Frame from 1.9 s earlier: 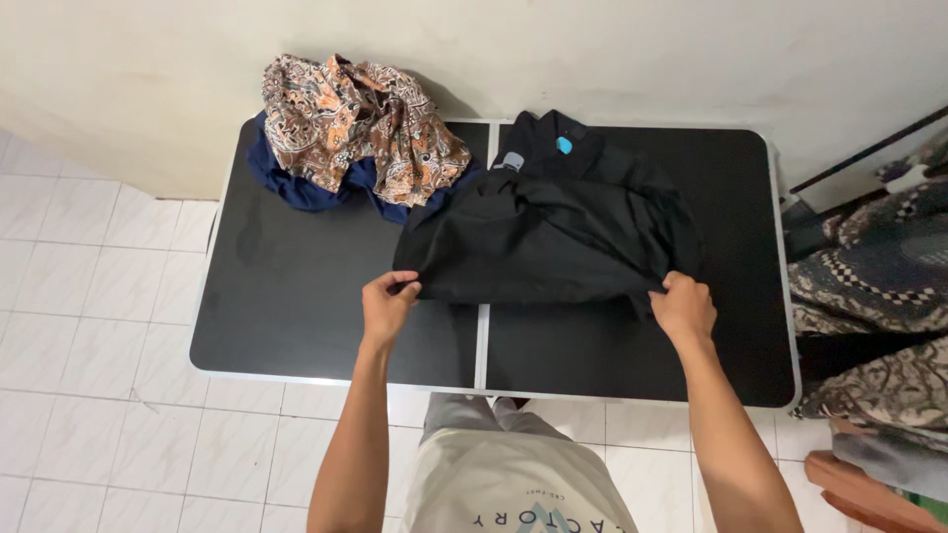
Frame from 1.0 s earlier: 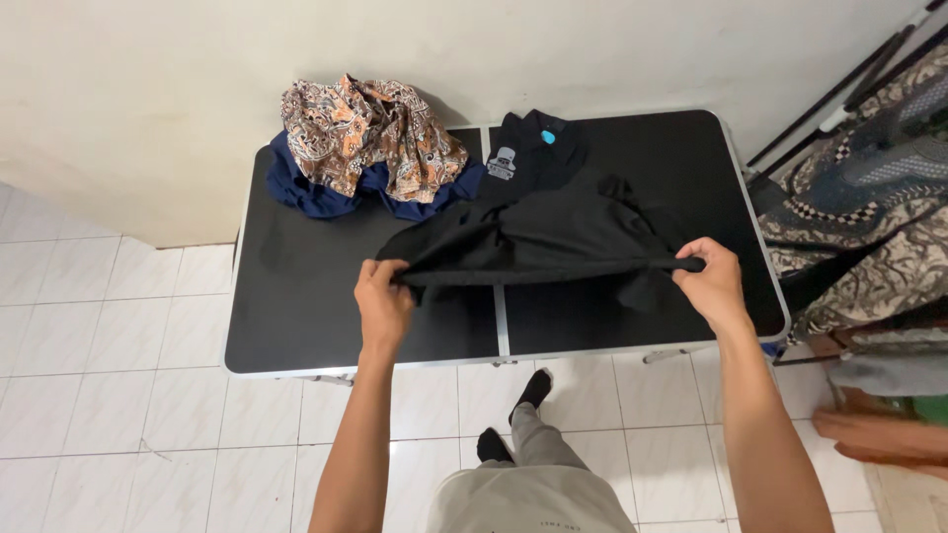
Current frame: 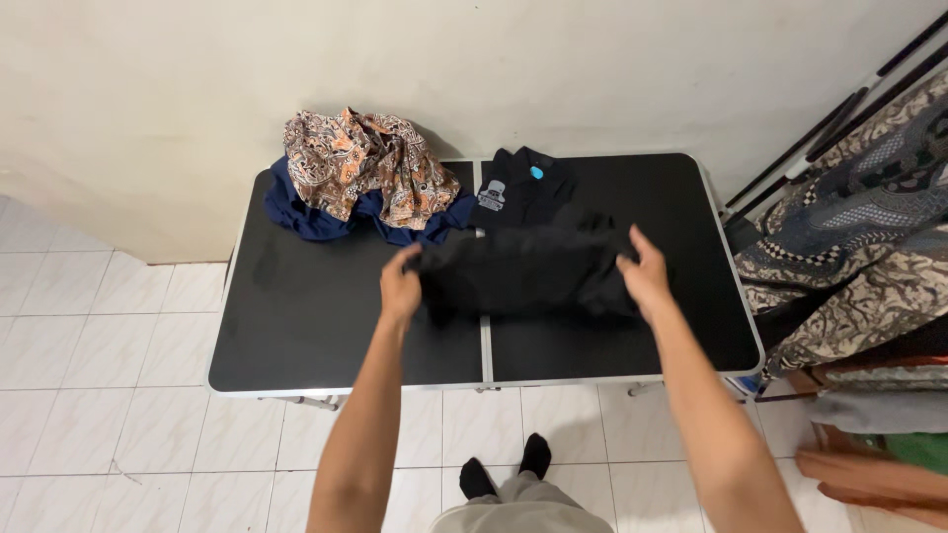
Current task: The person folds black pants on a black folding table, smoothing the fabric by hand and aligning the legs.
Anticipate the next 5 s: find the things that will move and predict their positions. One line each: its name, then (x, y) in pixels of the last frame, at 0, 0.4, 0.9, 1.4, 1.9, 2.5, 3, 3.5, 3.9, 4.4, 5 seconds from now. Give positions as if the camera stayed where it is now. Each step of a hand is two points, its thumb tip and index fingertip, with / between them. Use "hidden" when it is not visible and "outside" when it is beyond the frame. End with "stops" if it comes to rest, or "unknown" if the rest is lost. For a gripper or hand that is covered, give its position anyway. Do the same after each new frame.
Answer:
black pants: (526, 271) (547, 90) (529, 178) (518, 268) (528, 285) (543, 288) (540, 291) (539, 292) (539, 293) (533, 292) (528, 286)
left hand: (408, 277)/(418, 248) (367, 69)/(356, 20) (362, 245)/(378, 210) (370, 374)/(380, 357) (546, 399)/(546, 385) (599, 381)/(600, 381) (626, 413)/(620, 401) (616, 422)/(615, 412) (607, 426)/(581, 410) (578, 426)/(581, 425) (578, 452)/(579, 451)
right hand: (618, 258)/(632, 227) (680, 47)/outside (676, 200)/(675, 171) (647, 363)/(651, 351) (624, 414)/(630, 395) (624, 471)/(631, 447) (631, 408)/(617, 402) (626, 430)/(610, 437) (651, 430)/(650, 428) (666, 450)/(669, 445) (654, 462)/(656, 461)

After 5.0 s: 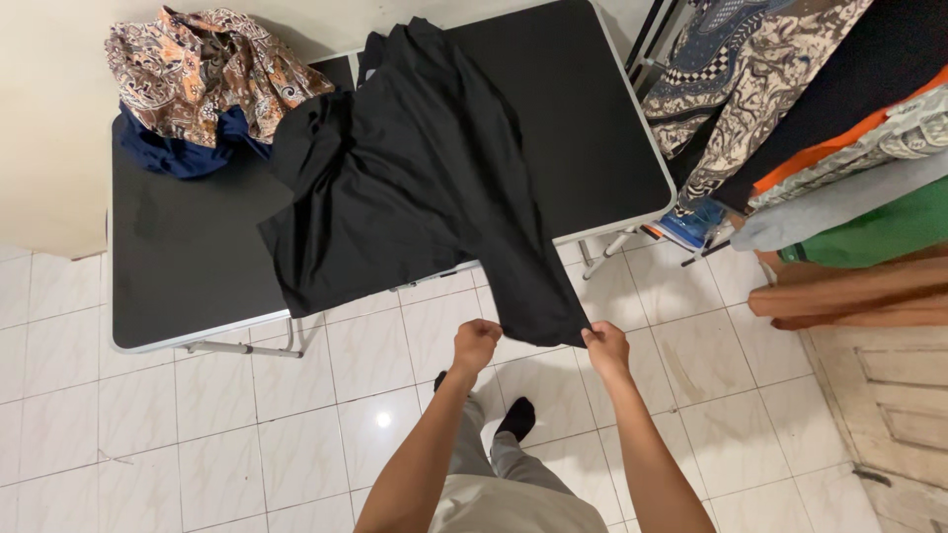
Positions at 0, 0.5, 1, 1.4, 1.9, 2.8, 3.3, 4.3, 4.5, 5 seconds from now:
black pants: (412, 178) (410, 180) (399, 172) (389, 170) (379, 177) (394, 173) (403, 171) (355, 155) (355, 162) (354, 168)
left hand: (495, 331)/(498, 331) (467, 326)/(471, 319) (362, 318)/(363, 290) (309, 313)/(313, 301) (302, 313)/(305, 300) (341, 163)/(334, 145) (342, 145)/(329, 122) (236, 126)/(241, 145) (222, 119)/(228, 124) (196, 110)/(194, 101)
right hand: (583, 330)/(586, 330) (545, 297)/(546, 287) (480, 262)/(470, 236) (488, 256)/(480, 249) (458, 266)/(452, 256) (402, 162)/(405, 149) (370, 139)/(386, 133) (258, 120)/(254, 115) (320, 113)/(306, 89) (374, 111)/(357, 92)

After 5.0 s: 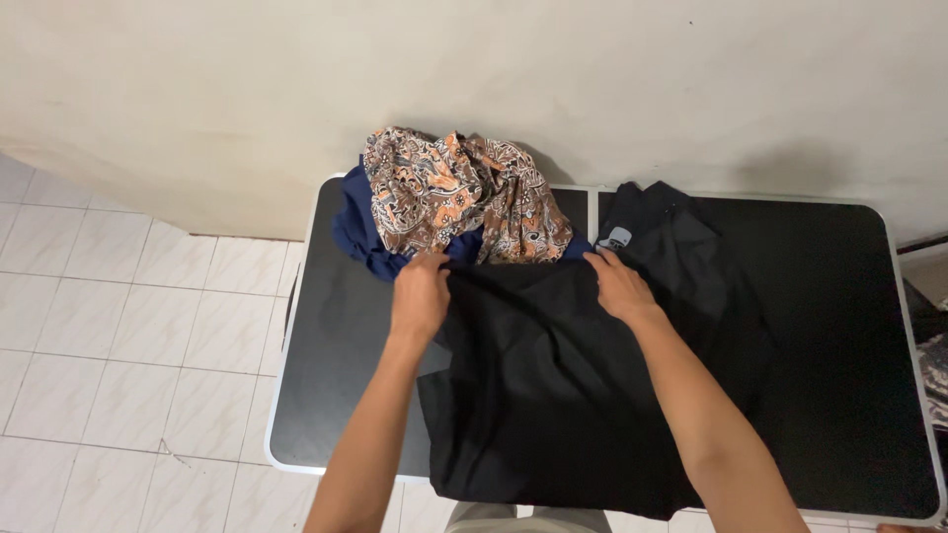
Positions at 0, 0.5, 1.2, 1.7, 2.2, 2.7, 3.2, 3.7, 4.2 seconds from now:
black pants: (590, 382) (574, 378) (583, 374) (598, 372) (601, 373) (627, 378) (577, 363) (585, 356) (569, 357)
left hand: (444, 268)/(445, 256) (406, 244)/(400, 246) (597, 272)/(596, 262) (664, 263)/(645, 239) (656, 274)/(642, 267) (693, 228)/(683, 227) (662, 330)/(656, 314) (669, 363)/(666, 346) (675, 440)/(674, 416)
right hand: (603, 285)/(589, 252) (643, 281)/(646, 270) (721, 286)/(733, 264) (679, 264)/(689, 244) (675, 327)/(667, 312) (733, 293)/(735, 286) (718, 334)/(724, 325) (769, 351)/(769, 351) (724, 433)/(737, 432)

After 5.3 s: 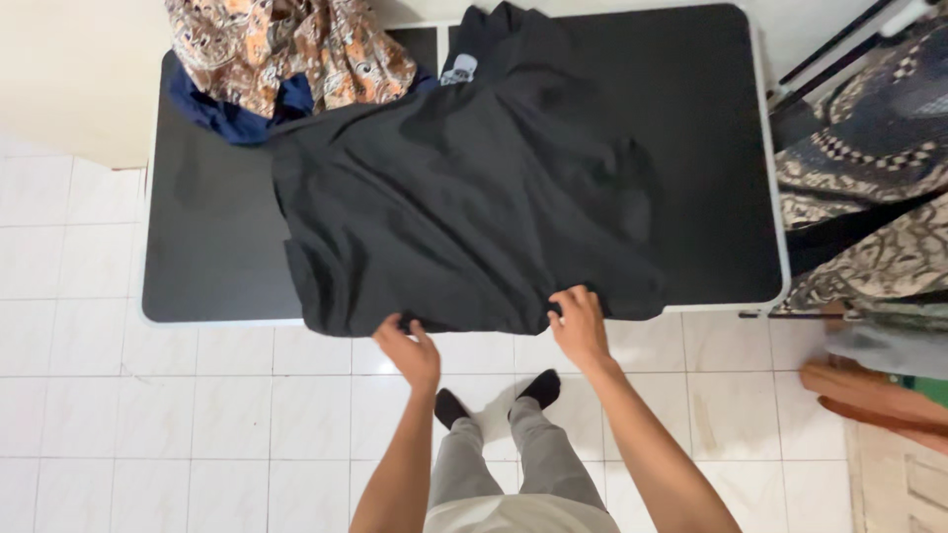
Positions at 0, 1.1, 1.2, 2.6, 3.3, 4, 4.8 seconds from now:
black pants: (474, 207) (448, 207) (447, 209) (438, 199) (438, 199) (454, 201) (462, 207)
left hand: (415, 323)/(397, 314) (295, 332)/(290, 330) (288, 314)/(283, 313) (289, 271)/(269, 270) (286, 283)/(257, 264) (387, 339)/(387, 332) (414, 332)/(406, 312)
right hand: (552, 315)/(552, 300) (459, 318)/(460, 287) (431, 316)/(427, 285) (353, 274)/(349, 239) (404, 274)/(407, 240) (506, 324)/(508, 316) (587, 308)/(609, 289)

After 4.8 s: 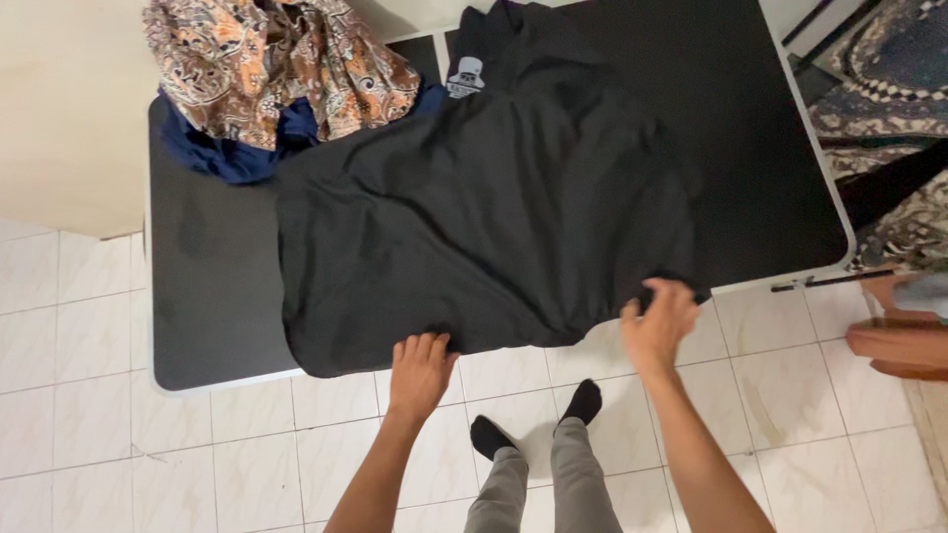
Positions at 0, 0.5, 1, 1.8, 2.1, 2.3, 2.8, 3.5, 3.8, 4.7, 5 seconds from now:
black pants: (489, 219) (492, 215) (493, 227) (491, 223) (485, 227) (490, 227) (490, 222) (472, 212) (477, 215) (460, 208) (465, 216)
left hand: (457, 354)/(446, 334) (468, 342)/(472, 338) (473, 356)/(471, 351) (443, 279)/(419, 252) (434, 275)/(405, 252) (444, 281)/(426, 250) (339, 271)/(311, 251) (350, 249)/(345, 245) (306, 228)/(289, 210) (299, 237)/(288, 233) (307, 265)/(297, 270)
right hand: (632, 305)/(652, 282) (692, 285)/(704, 286) (687, 318)/(703, 313) (602, 266)/(608, 232) (529, 253)/(524, 224) (470, 261)/(460, 229) (439, 246)/(434, 212) (368, 223)/(377, 214) (356, 222)/(359, 221) (370, 153)/(372, 133) (347, 232)/(353, 223)

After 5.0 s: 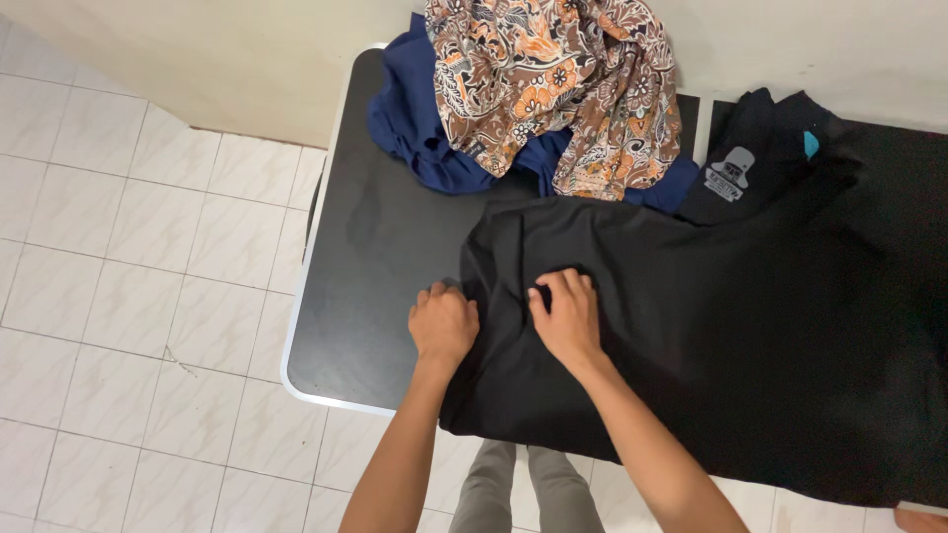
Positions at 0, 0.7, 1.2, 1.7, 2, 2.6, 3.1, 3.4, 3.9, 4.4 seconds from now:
left hand: (472, 306)/(457, 305) (459, 317)/(449, 321) (457, 316)/(450, 313) (456, 316)/(446, 323) (448, 309)/(433, 308) (518, 294)/(506, 278) (559, 310)/(544, 262) (512, 286)/(496, 247) (517, 354)/(481, 320) (432, 358)/(422, 366)
right hand: (533, 291)/(541, 282) (491, 263)/(487, 251) (509, 318)/(510, 314) (656, 303)/(657, 280) (652, 304)/(654, 275) (640, 308)/(654, 273) (631, 300)/(640, 267) (623, 311)/(635, 279) (602, 362)/(614, 330) (578, 352)/(588, 318)

